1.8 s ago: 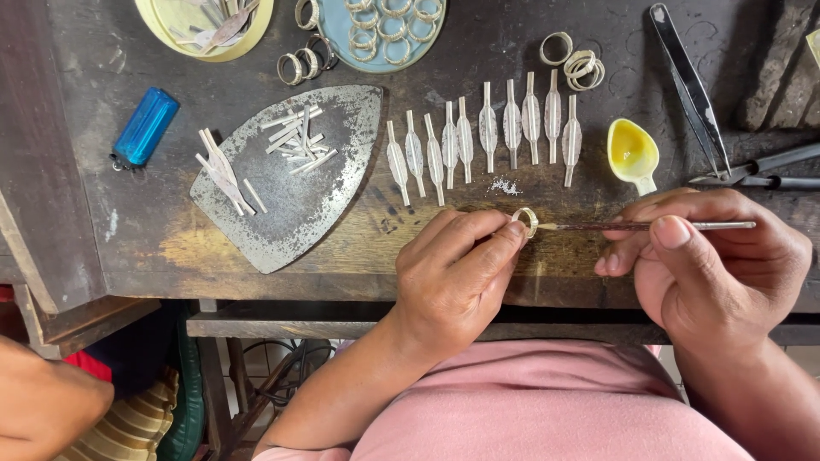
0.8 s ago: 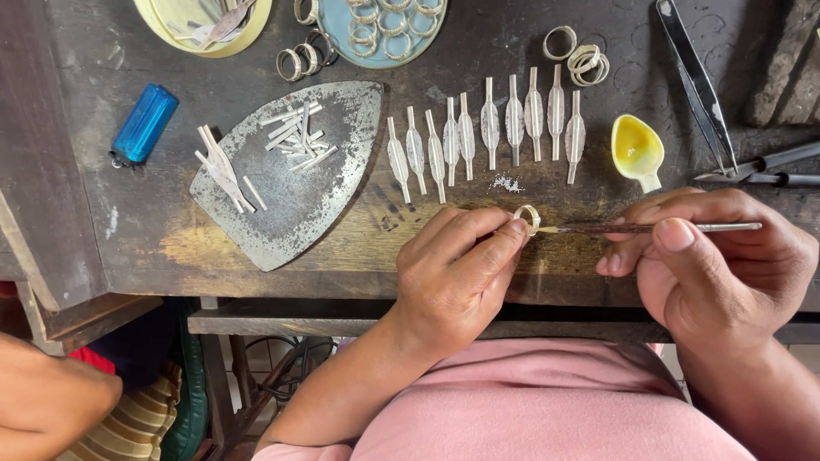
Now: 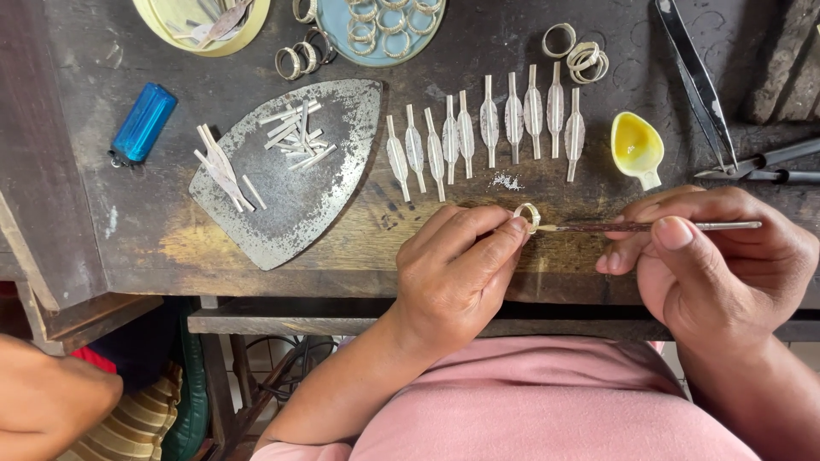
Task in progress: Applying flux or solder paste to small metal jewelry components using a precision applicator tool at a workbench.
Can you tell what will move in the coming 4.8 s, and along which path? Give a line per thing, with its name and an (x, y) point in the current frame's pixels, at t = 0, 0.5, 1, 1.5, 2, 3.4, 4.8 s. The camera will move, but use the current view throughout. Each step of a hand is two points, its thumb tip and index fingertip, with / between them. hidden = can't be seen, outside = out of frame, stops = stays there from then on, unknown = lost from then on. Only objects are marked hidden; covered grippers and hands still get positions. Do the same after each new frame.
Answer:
right hand: (664, 223)/(656, 225) (664, 223)/(653, 218) (673, 225)/(653, 223) (659, 246)/(646, 227) (661, 242)/(651, 227) (659, 251)/(648, 224) (663, 241)/(660, 231)

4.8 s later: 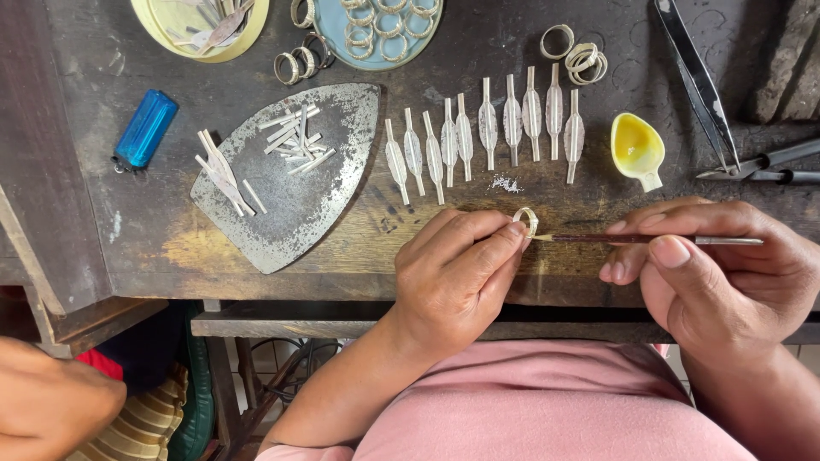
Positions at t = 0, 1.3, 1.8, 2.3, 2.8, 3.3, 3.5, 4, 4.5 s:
silver filigree ring: (525, 222) (526, 222) (514, 222) (506, 234) (526, 259) (522, 255) (525, 253) stops
thin brown-handled applicator brush: (647, 239) (648, 237) (648, 257) (569, 266) (663, 279) (650, 246) stops
left hand: (524, 229)/(522, 232) (527, 229)/(521, 233) (519, 234)/(511, 236) (509, 243)/(500, 249) (522, 265)/(519, 268) (522, 262)/(518, 265) stops
right hand: (663, 242)/(660, 232) (661, 240)/(655, 227) (640, 263)/(655, 244) (582, 282)/(555, 282) (663, 301)/(671, 273) (683, 247)/(653, 233) (674, 250)/(649, 231) (677, 248)/(654, 234) (665, 247)/(650, 233)

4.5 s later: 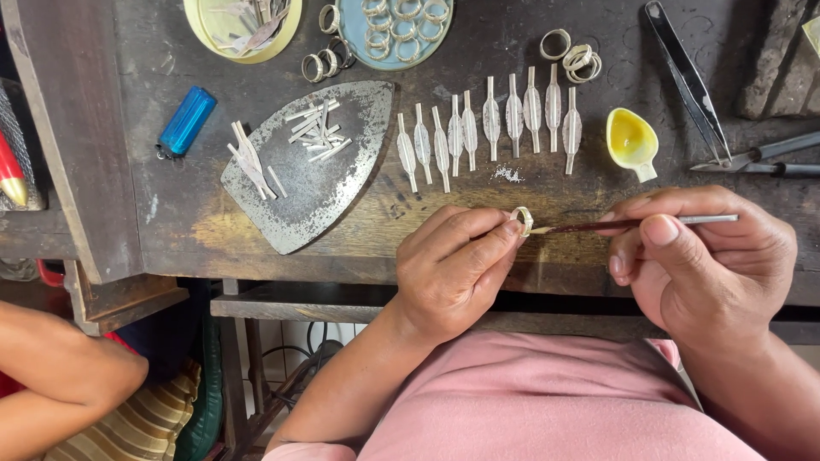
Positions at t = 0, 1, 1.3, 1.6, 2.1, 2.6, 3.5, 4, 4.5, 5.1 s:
silver filigree ring: (521, 222) (520, 219) (520, 219) (521, 220) (521, 222) (507, 223) (516, 216) (534, 183) (532, 180) (525, 184)
thin brown-handled applicator brush: (634, 224) (635, 227) (636, 227) (635, 224) (641, 221) (711, 214) (735, 198) (745, 149) (735, 148) (759, 168)
left hand: (520, 231)/(515, 229) (522, 227)/(515, 229) (523, 229)/(515, 230) (521, 229)/(517, 230) (524, 229)/(517, 231) (500, 232)/(494, 228) (512, 226)/(506, 229) (537, 192)/(525, 192) (535, 189)/(522, 185) (527, 196)/(518, 199)
right hand: (651, 222)/(640, 213) (656, 222)/(644, 219) (658, 224)/(644, 217) (658, 222)/(642, 212) (663, 218)/(644, 208) (741, 212)/(724, 213) (759, 195)/(745, 197) (751, 137)/(749, 141) (739, 138)/(739, 144) (780, 161)/(771, 165)

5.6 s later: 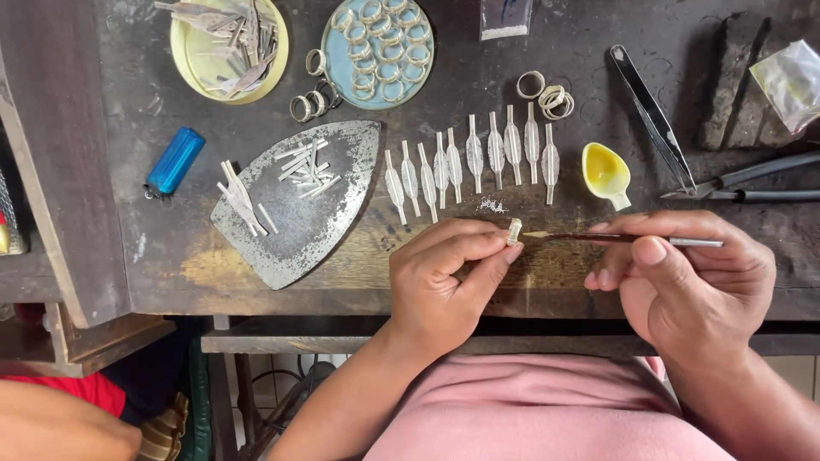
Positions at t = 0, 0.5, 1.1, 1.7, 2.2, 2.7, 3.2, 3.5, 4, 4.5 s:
silver filigree ring: (514, 232) (515, 234) (516, 230) (521, 229) (518, 231) (519, 241) (516, 242) (516, 241) (505, 245) (486, 219)
thin brown-handled applicator brush: (624, 238) (620, 237) (687, 218) (698, 191) (677, 235) (632, 243) (621, 245) (627, 247) (673, 245) (576, 218)
left hand: (518, 247)/(509, 242) (520, 247)/(508, 246) (516, 242)/(507, 243) (516, 237)/(507, 238) (514, 239)/(510, 237) (504, 238)/(504, 246) (502, 238)/(500, 250) (500, 237)/(500, 252) (496, 241)/(497, 242) (475, 212)/(481, 221)
right hand: (646, 247)/(628, 226) (639, 242)/(622, 226) (709, 218)/(694, 211) (704, 181)/(707, 187) (705, 236)/(688, 230) (654, 249)/(648, 237) (633, 248)/(627, 241) (636, 249)/(632, 241) (693, 255)/(675, 233) (585, 214)/(582, 209)

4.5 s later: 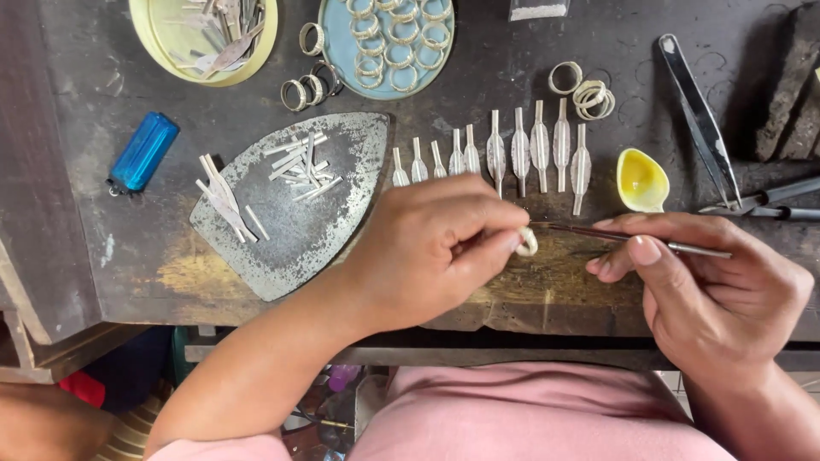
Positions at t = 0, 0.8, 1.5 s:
silver filigree ring: (525, 241) (502, 280) (499, 270)
thin brown-handled applicator brush: (624, 238) (610, 230) (614, 223)
left hand: (512, 231)/(520, 243) (499, 266)/(497, 275) (497, 259)/(498, 264)
right hand: (638, 237)/(630, 227) (614, 230)/(613, 220) (621, 223)/(612, 216)

